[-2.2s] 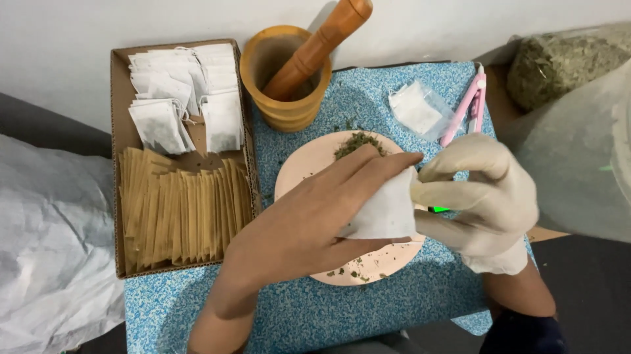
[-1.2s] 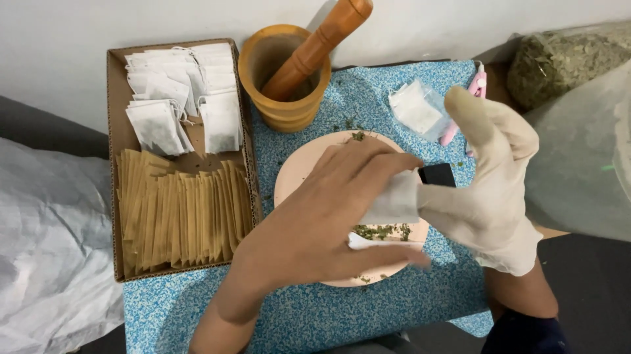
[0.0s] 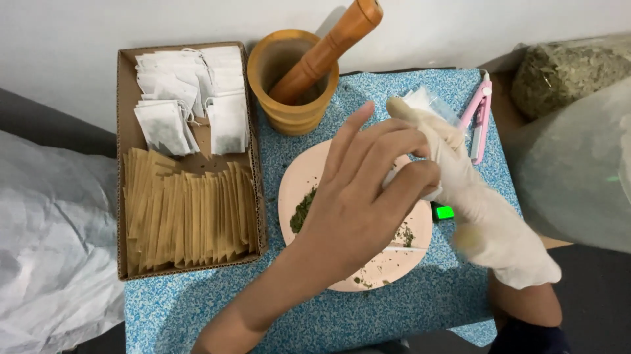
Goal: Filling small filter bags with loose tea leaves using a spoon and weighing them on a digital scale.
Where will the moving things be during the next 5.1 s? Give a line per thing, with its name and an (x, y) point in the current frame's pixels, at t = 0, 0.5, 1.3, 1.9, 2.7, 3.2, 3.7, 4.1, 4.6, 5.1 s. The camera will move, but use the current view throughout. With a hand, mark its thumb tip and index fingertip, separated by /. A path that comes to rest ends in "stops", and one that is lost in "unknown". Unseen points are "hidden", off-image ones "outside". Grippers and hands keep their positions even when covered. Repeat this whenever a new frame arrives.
white filter bag: (412, 172) (423, 154) (478, 166) (476, 146) (395, 168) (424, 194) (416, 177) (423, 177) (378, 179) (368, 199)
left hand: (435, 174)/(425, 174) (437, 184)/(421, 127) (443, 188)/(441, 191) (445, 193)/(435, 205) (418, 155)/(452, 139) (413, 162)/(439, 154) (409, 149)/(425, 143) (407, 150)/(429, 142) (406, 164)/(421, 157) (365, 199)/(366, 176)
right hand: (431, 242)/(389, 131) (595, 196)/(398, 128) (627, 226)/(428, 104) (567, 177)/(465, 93) (396, 145)/(412, 147) (394, 191)/(398, 161) (447, 208)/(390, 158) (422, 199)/(398, 189) (398, 212)/(377, 178) (368, 211)/(355, 207)

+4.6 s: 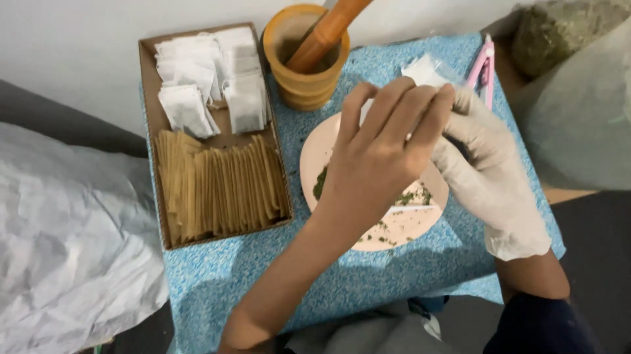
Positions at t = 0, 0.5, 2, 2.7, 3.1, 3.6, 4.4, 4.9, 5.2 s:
white filter bag: (404, 118) (391, 149) (356, 210) (350, 204) (355, 203) (348, 201) (360, 182) (356, 191) (353, 192)
white plastic spoon: (397, 208) (397, 208) (397, 208) (392, 204) (419, 191) (395, 175) (395, 153) (401, 170) (394, 171)
left hand: (429, 102)/(444, 90) (388, 152)/(389, 127) (359, 217)/(348, 183) (355, 213)/(343, 182) (356, 209)/(351, 182) (354, 208)/(346, 179) (368, 192)/(356, 160) (367, 202)/(353, 169) (368, 206)/(349, 166)
right hand: (427, 141)/(402, 121) (393, 160)/(380, 159) (373, 186)/(371, 179) (411, 209)/(414, 203) (439, 192)/(440, 191) (406, 176)/(412, 176) (403, 152)/(408, 147) (411, 161)/(412, 157) (405, 166)/(409, 161)

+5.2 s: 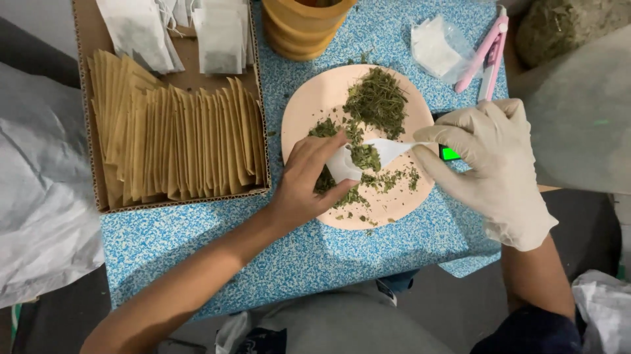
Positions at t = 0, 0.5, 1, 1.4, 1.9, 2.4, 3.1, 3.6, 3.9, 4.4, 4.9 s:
white filter bag: (342, 165) (338, 171) (335, 176) (336, 177) (333, 172) (329, 165) stops
white plastic spoon: (399, 148) (379, 152) (354, 164) (359, 160) (360, 162) (408, 131) (365, 141) (374, 138) (373, 134) (396, 124) (385, 140)
left hand: (356, 182)/(342, 135) (355, 185)/(343, 142) (356, 188)/(346, 149) (354, 191)/(345, 147) (345, 189)/(332, 140) (342, 180)/(335, 138) (345, 174)/(331, 130) (343, 172)/(327, 130) (345, 174)/(327, 132) (345, 175)/(331, 131) (347, 180)/(336, 134)
right hand: (410, 143)/(415, 138) (388, 139)/(412, 142) (399, 128)/(404, 153) (409, 115)/(420, 156) (404, 122)/(413, 156) (421, 132)/(430, 116) (371, 141)/(376, 138) (381, 135)/(384, 129) (380, 133)/(384, 128) (400, 124)/(408, 117) (397, 132)/(398, 128)

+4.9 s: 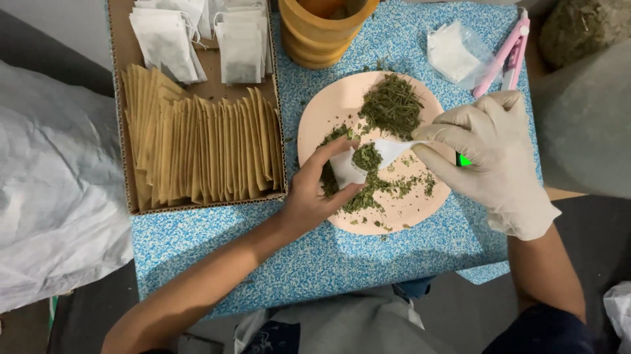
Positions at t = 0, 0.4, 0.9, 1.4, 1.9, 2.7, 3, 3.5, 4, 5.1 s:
white plastic spoon: (399, 148) (396, 154) (386, 167) (400, 161) (414, 194) (395, 190) (399, 192) (395, 220) (388, 199) (375, 190)
right hand: (411, 140)/(413, 135) (402, 145)/(414, 138) (429, 130)/(442, 172) (489, 138)/(467, 176) (431, 194)/(441, 189) (407, 192)/(414, 191) (410, 199)/(416, 195) (407, 230)/(408, 220) (398, 205)/(404, 201) (381, 196)/(388, 196)

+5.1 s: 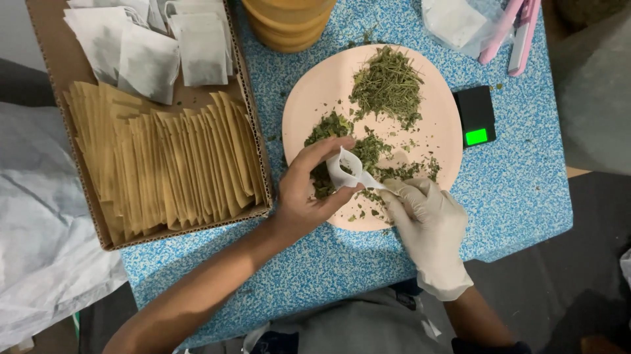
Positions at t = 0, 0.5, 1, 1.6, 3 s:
white plastic spoon: (374, 183) (391, 180) (428, 158) (397, 155) (391, 173)
right hand: (381, 189)/(388, 189) (395, 186)/(400, 185) (444, 167)/(451, 154) (413, 163)/(423, 145) (405, 176)/(416, 176)

